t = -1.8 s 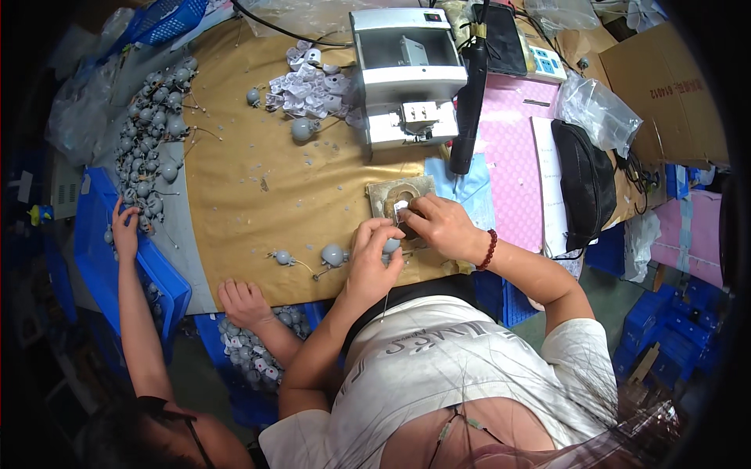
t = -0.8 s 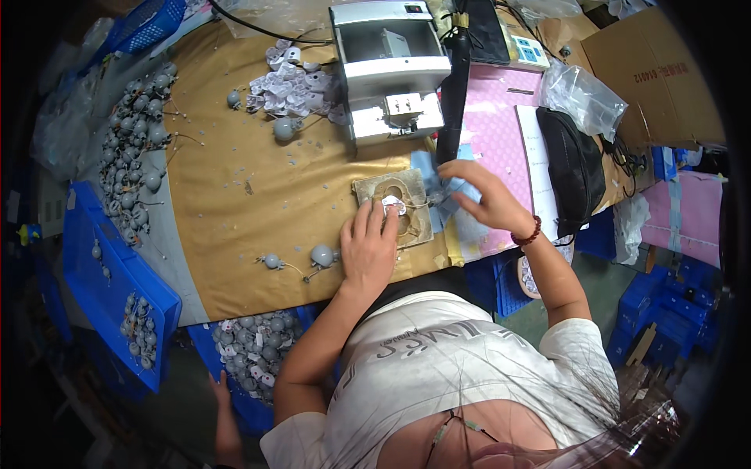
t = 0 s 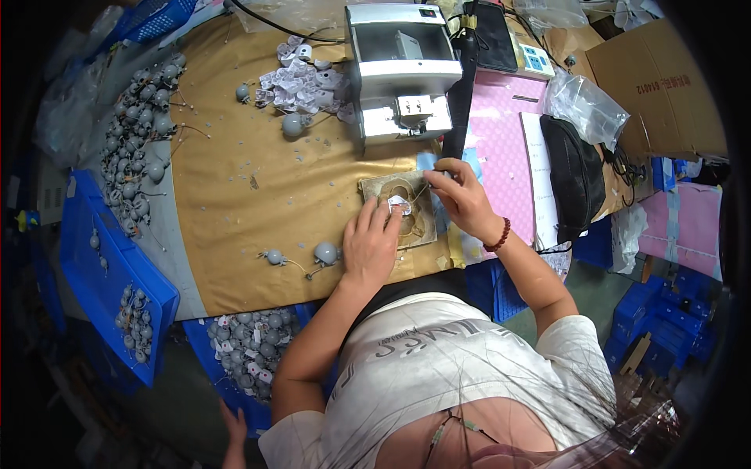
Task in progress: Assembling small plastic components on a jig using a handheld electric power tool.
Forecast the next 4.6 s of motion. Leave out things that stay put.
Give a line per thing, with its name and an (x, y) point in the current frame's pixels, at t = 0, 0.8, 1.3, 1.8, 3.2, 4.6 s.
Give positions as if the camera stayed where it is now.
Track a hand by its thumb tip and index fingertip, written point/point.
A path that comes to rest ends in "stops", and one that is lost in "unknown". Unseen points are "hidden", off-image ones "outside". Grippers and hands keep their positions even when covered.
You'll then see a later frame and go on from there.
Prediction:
black electric screwdriver: (460, 91) (460, 91) (464, 88) (478, 42) (465, 207) (465, 100)
grey ball assembly with cord: (441, 178) (399, 195) (401, 195) (398, 197) (396, 203) (402, 205)
left hand: (389, 233)/(398, 210) (396, 222)/(395, 205) (398, 214)/(397, 197) (399, 213)/(396, 194) (396, 214)/(397, 192) (397, 217)/(396, 201)
right hand: (438, 190)/(427, 176) (404, 206)/(393, 176) (453, 107)/(472, 89) (416, 58)/(438, 30) (404, 216)/(408, 192) (407, 189)/(406, 179)

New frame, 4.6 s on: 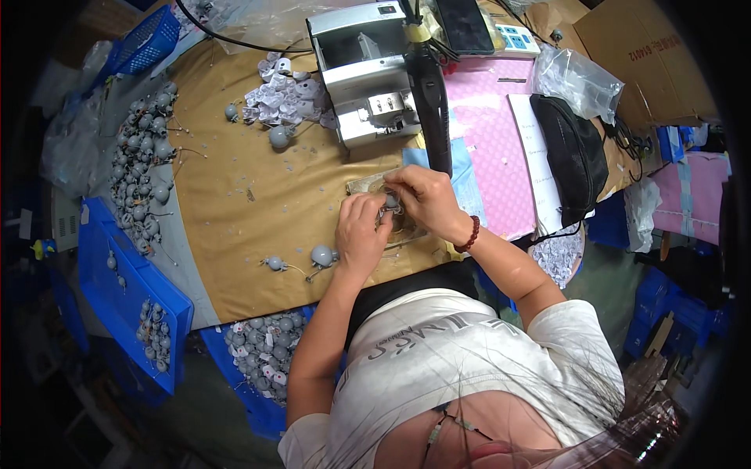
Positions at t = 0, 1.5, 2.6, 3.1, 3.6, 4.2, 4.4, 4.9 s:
grey ball assembly with cord: (320, 254) (320, 254) (281, 307) (363, 245) (359, 215) (373, 210) (391, 205) (436, 193)
small white plastic housing: hidden (328, 169) (384, 204) stops
left hand: (388, 215)/(384, 199) (330, 179)/(324, 161) (300, 303)/(277, 287) (372, 269)/(375, 236) (364, 209)/(365, 200) (376, 227)/(378, 207) stops
right hand: (392, 186)/(391, 177) (441, 139)/(429, 127) (388, 231)/(377, 208) (405, 232)/(393, 223) (403, 221)/(390, 209) (404, 226)/(399, 214) (412, 212)/(396, 189) (434, 201)/(427, 180)

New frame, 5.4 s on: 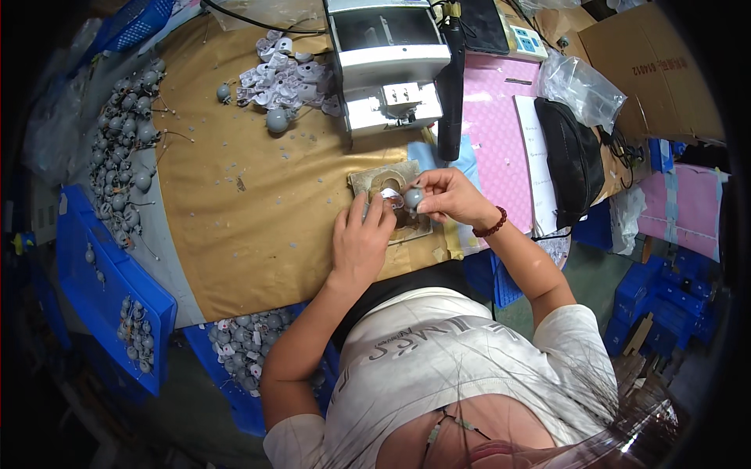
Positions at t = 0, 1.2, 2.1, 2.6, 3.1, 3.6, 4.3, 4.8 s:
black electric screwdriver: (451, 88) (450, 86) (436, 51) (458, 139) (470, 197) (453, 183) (478, 56) (478, 56)
grey ball assembly with cord: (413, 198) (391, 189) (392, 190) (391, 197) hidden hidden (391, 193) (391, 195)
left hand: (379, 227)/(387, 206) (391, 208)/(388, 187) stops
right hand: (416, 208)/(409, 192) (437, 100)/(448, 79) (379, 99)/(393, 70) (392, 185)/(397, 116) (398, 213)/(399, 181) (392, 205)/(395, 181) (431, 161)/(427, 141) (385, 166)/(381, 166)

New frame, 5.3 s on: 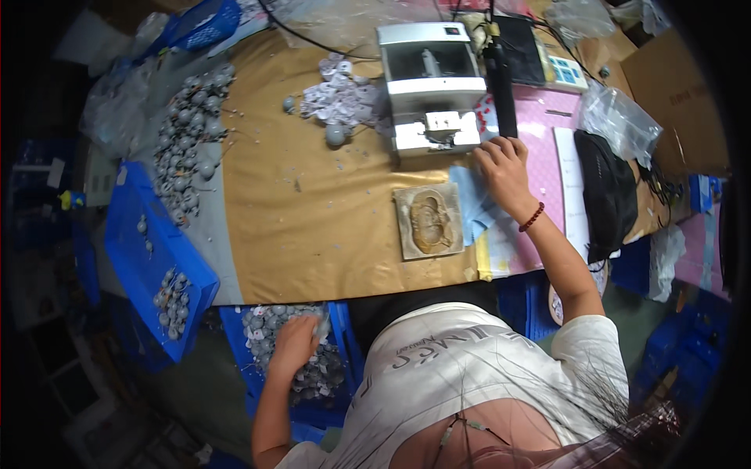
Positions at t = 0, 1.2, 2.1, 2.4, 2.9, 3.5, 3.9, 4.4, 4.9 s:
grey ball assembly with cord: (336, 136) (336, 136) (330, 135) (336, 234) (372, 246) (408, 261) (395, 241) (459, 215) (437, 200)
small white plastic housing: hidden (334, 232) (424, 216) stops
left hand: (317, 334)/(315, 322) (336, 241)/(334, 232) (338, 149)/(325, 124) (330, 247)/(337, 213) (384, 249)/(384, 240) (414, 267)/(418, 259) (402, 254)/(408, 237) (421, 247)/(428, 219) (421, 244)/(429, 222)
right hand: (483, 162)/(478, 150) (477, 174)/(472, 163) (435, 232)/(426, 219) (419, 220)/(409, 177) (437, 225)/(425, 214) (439, 234)/(429, 221) (448, 238)/(430, 219) (461, 226)/(450, 207) (442, 220)/(435, 205)

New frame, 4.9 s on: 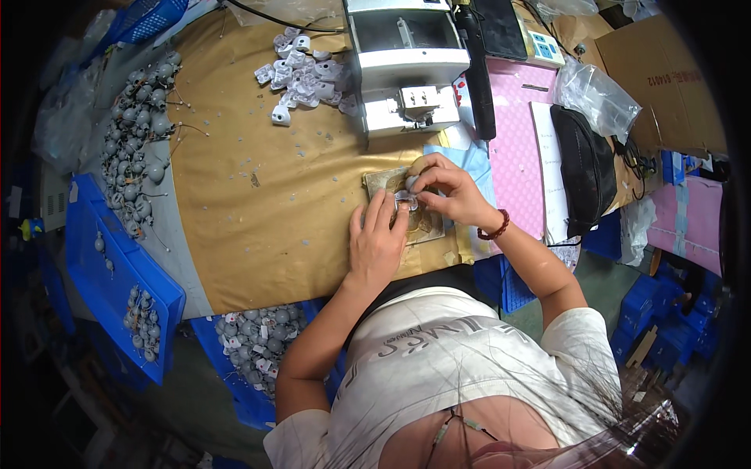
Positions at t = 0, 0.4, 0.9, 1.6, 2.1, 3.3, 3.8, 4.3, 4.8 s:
black electric screwdriver: (476, 74) (476, 74) (476, 74) (475, 69) (529, 44) (482, 174) (478, 210) (495, 89) (465, 86)
left hand: (397, 232)/(405, 207) (395, 228)/(402, 210) (398, 226)/(401, 209) (405, 210)/(402, 188) (404, 208)/(402, 188) (404, 208)/(402, 191) (407, 210)/(405, 189) (404, 209)/(397, 184) (401, 213)/(398, 192)
right hand: (419, 205)/(411, 190) (415, 204)/(405, 184) (416, 207)/(411, 192) (463, 95)/(480, 69) (438, 65)/(468, 14) (405, 205)/(417, 151) (410, 216)/(417, 181) (468, 109)/(480, 91) (429, 195)/(423, 183)

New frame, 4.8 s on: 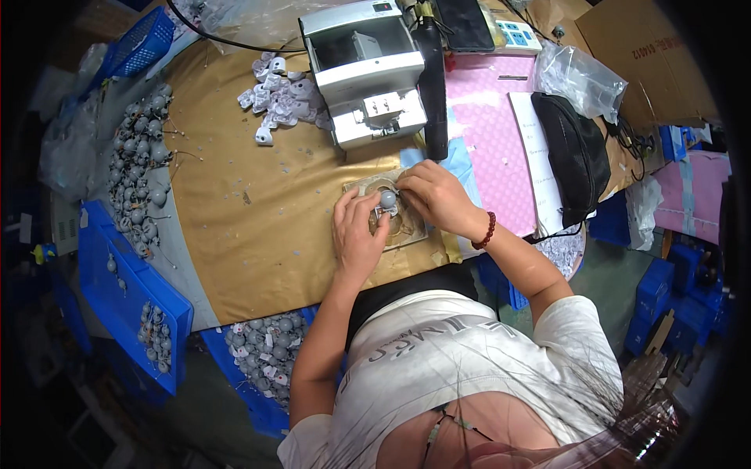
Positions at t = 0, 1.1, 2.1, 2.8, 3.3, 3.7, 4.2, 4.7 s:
grey ball assembly with cord: (157, 196) (157, 196) (157, 196) (152, 203) (284, 257) (340, 242) (372, 242) (360, 233)
left hand: (383, 218)/(376, 198) (263, 258)/(250, 243) (390, 220)/(387, 204) (171, 201)/(160, 189) (293, 274)/(302, 259) (358, 247)/(353, 233) (386, 251)/(387, 241) (371, 245)/(375, 234)
right hand: (408, 198)/(400, 187) (440, 120)/(434, 107) (411, 199)/(402, 191) (399, 218)/(389, 207) (351, 230)/(322, 183) (392, 215)/(378, 201) (402, 228)/(384, 210) (402, 233)/(400, 222)

